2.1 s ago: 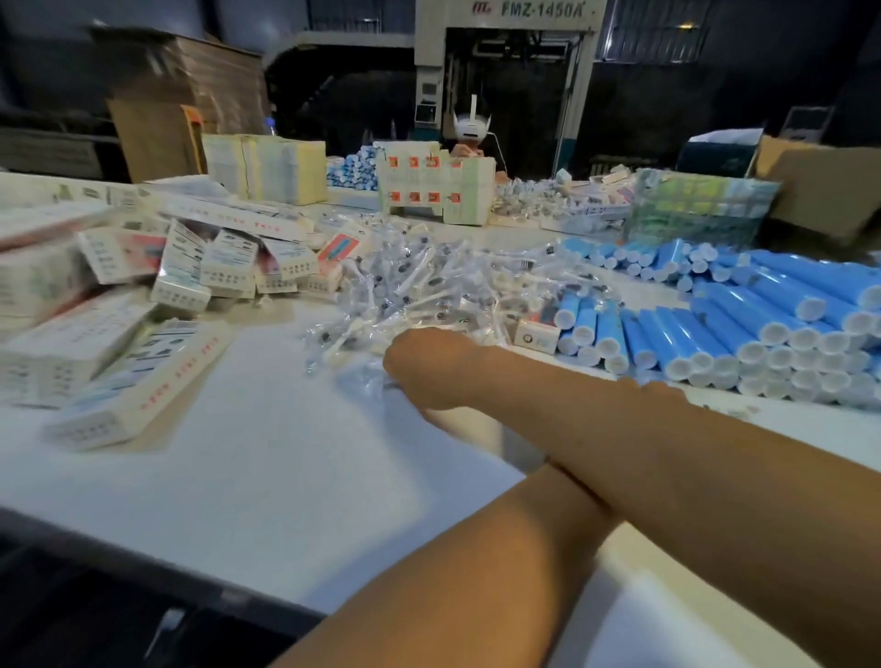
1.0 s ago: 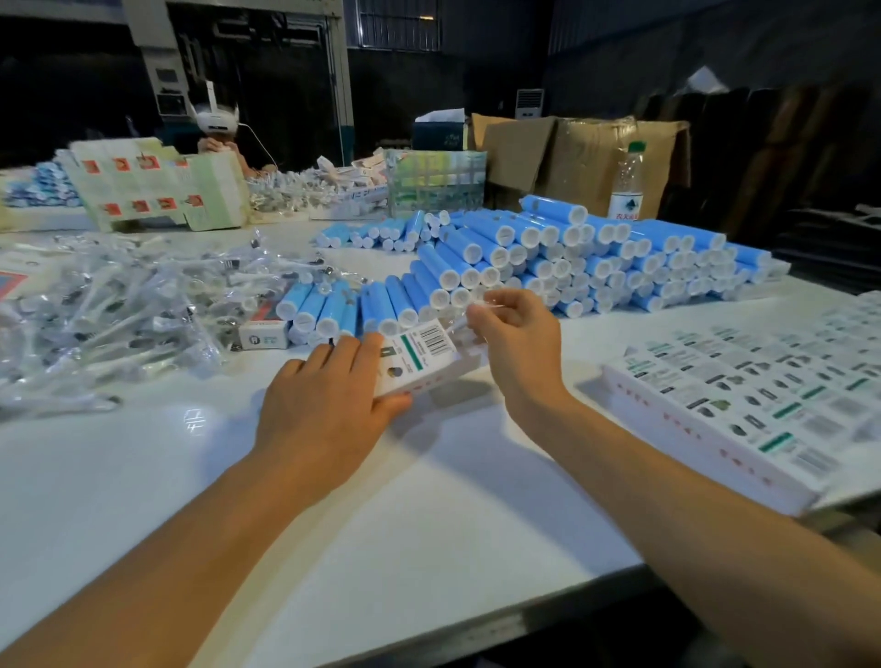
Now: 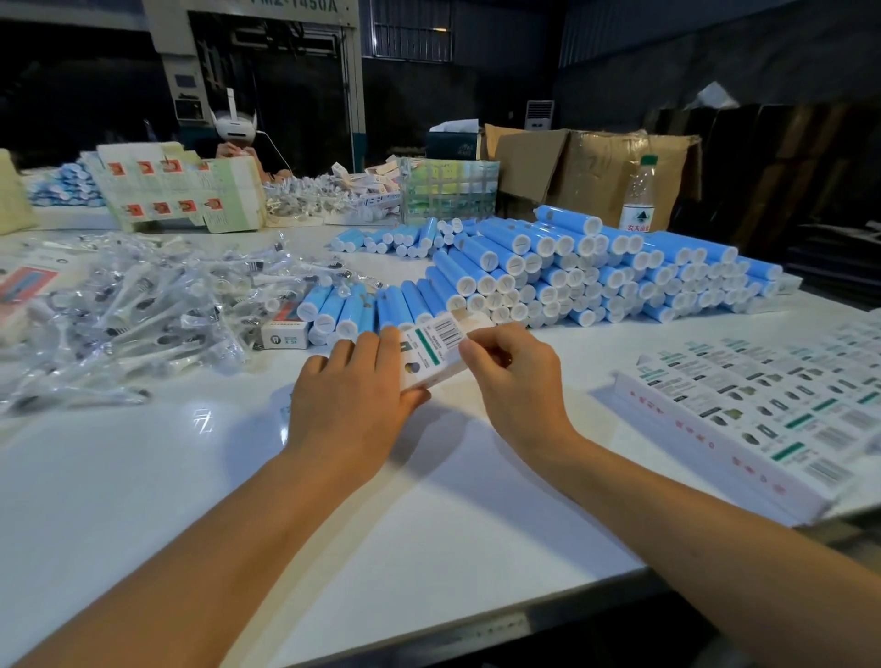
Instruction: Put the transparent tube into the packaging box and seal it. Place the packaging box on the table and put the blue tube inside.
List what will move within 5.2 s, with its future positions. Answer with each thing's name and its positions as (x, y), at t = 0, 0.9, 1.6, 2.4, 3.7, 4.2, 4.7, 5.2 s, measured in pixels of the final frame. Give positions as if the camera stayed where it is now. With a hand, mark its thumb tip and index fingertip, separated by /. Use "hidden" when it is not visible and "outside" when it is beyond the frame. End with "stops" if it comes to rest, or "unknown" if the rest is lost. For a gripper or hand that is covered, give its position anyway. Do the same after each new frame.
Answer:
white printed packaging box: (392, 366) (389, 373) (388, 384) (384, 375) (384, 382) (407, 392) (736, 446) (811, 445)
left hand: (428, 377)/(389, 312) (436, 385)/(396, 316) (446, 391)/(409, 314) (410, 409)/(378, 338) (414, 416)/(379, 343) (408, 422)/(385, 366) (382, 412)/(379, 365) (410, 406)/(409, 402)
right hand: (463, 338)/(458, 344) (462, 332)/(465, 331) (456, 336)/(444, 342) (479, 340)/(452, 320) (470, 345)/(470, 352) (414, 404)/(403, 327) (686, 458)/(686, 438) (686, 402)/(686, 376)

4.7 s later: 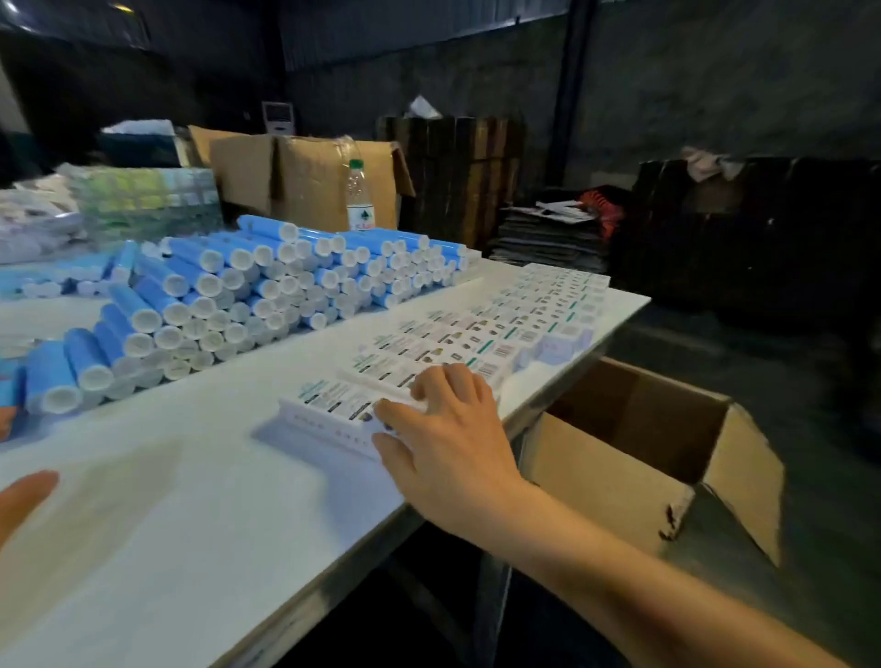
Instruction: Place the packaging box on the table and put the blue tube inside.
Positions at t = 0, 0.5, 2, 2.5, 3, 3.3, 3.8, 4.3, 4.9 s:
white printed packaging box: (361, 420) (386, 405) hidden (299, 441) stops
white printed packaging box: hidden hidden hidden outside (24, 473) (20, 493) (18, 499) (19, 501) (8, 471)
blue tube with white cap: hidden hidden hidden hidden hidden hidden hidden (23, 317) (202, 339)
left hand: (68, 509)/(54, 449) (78, 493)/(82, 486) unknown
right hand: (381, 432)/(386, 412) (365, 384)/(371, 360) unknown

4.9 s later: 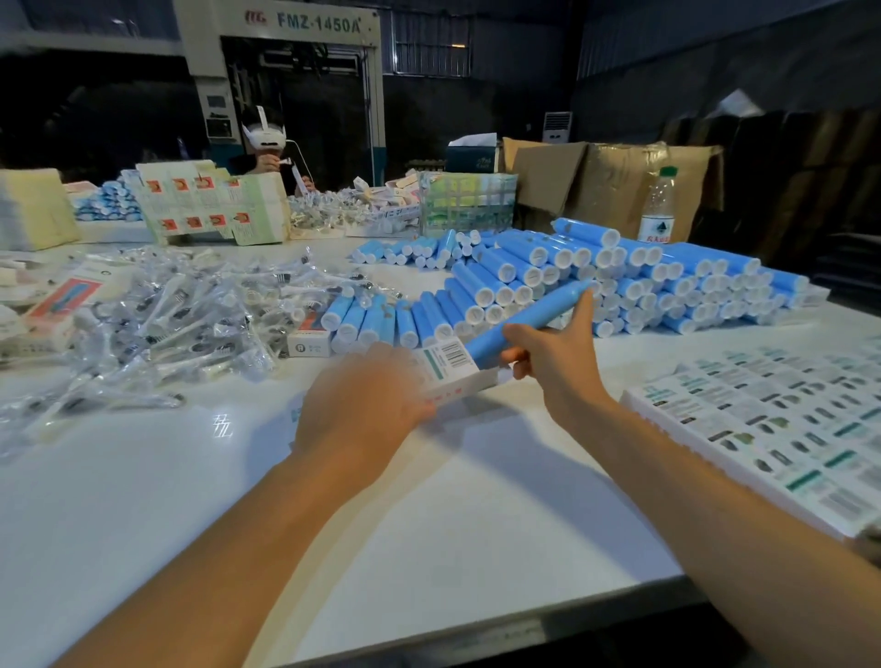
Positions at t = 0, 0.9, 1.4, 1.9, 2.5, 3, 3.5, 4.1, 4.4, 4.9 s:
white printed packaging box: (406, 383) (410, 403) (407, 404) (403, 405) (395, 386) (418, 395) (399, 381) (410, 396) stops
tube in clear wrapper: (132, 401) (132, 401) (219, 340) (319, 271) (481, 351) hidden hidden hidden hidden hidden
left hand: (434, 387)/(407, 331) (439, 406)/(416, 358) unknown
right hand: (505, 330)/(577, 283) (435, 297)/(424, 295) (164, 395)/(151, 401) (331, 288)/(319, 279) (524, 344)/(509, 340) (500, 354)/(481, 329) (496, 348)/(487, 359) (480, 363)/(475, 351) (482, 364)/(480, 395) (475, 350)/(497, 341)

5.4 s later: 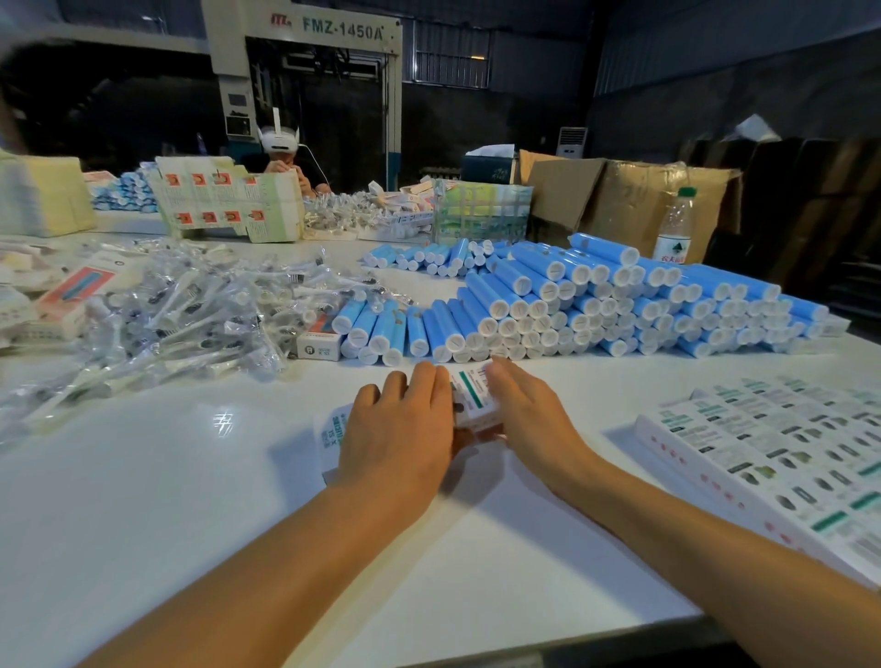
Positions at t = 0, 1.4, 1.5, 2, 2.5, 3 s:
right hand: (488, 365)/(470, 391) (510, 369)/(481, 362) (506, 375)/(479, 370) (503, 386)/(476, 372) (503, 377)/(480, 361) (502, 380)/(510, 401)

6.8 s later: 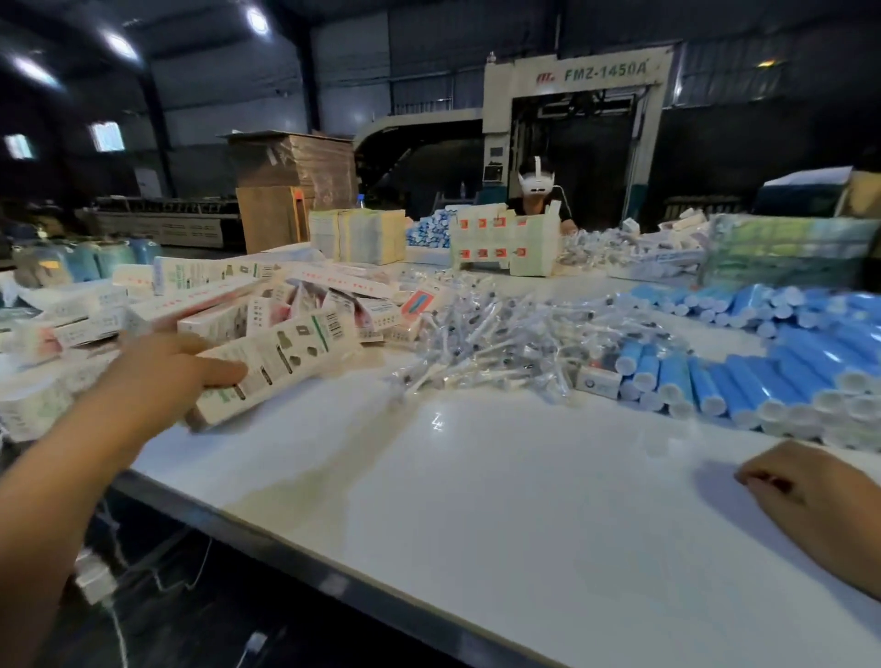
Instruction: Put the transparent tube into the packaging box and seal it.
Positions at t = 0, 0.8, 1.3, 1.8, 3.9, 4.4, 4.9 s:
white printed packaging box: hidden (735, 477) (708, 464) (728, 471) hidden hidden (707, 467)
tube in clear wrapper: (417, 384) (417, 384) (417, 384) (417, 384) (417, 384) (415, 395) (682, 307)

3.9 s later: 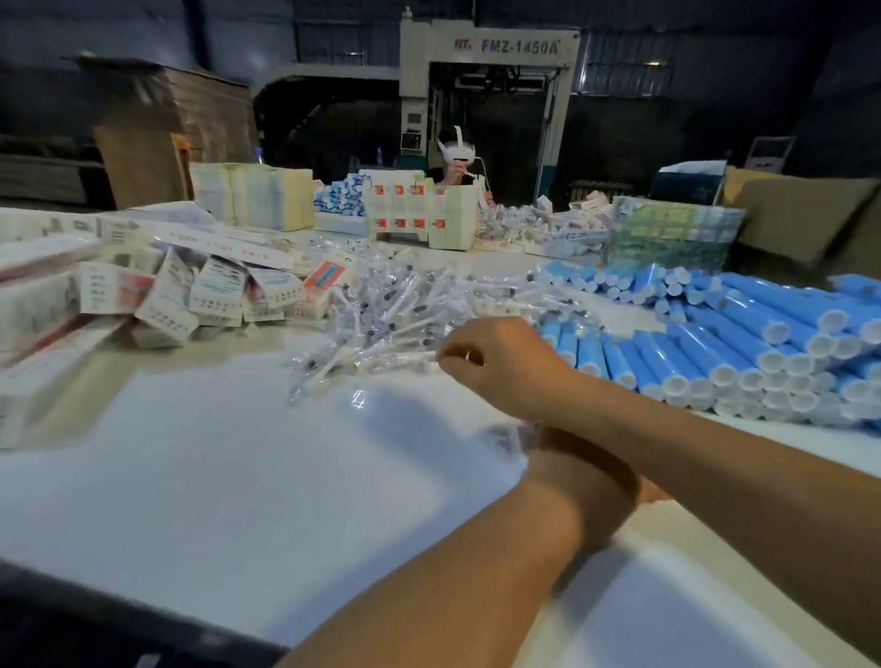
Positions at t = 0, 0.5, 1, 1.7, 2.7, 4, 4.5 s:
white printed packaging box: hidden hidden (615, 443) (640, 440) (618, 438) (640, 440) (636, 449)
tube in clear wrapper: (317, 376) (311, 383) (601, 282) (750, 416) hidden hidden hidden
right hand: (445, 354)/(438, 363) (320, 378)/(321, 375) (600, 261)/(615, 196) (763, 390)/(797, 388) (728, 447)/(695, 414) (741, 431)/(719, 417) (740, 454)/(708, 414)

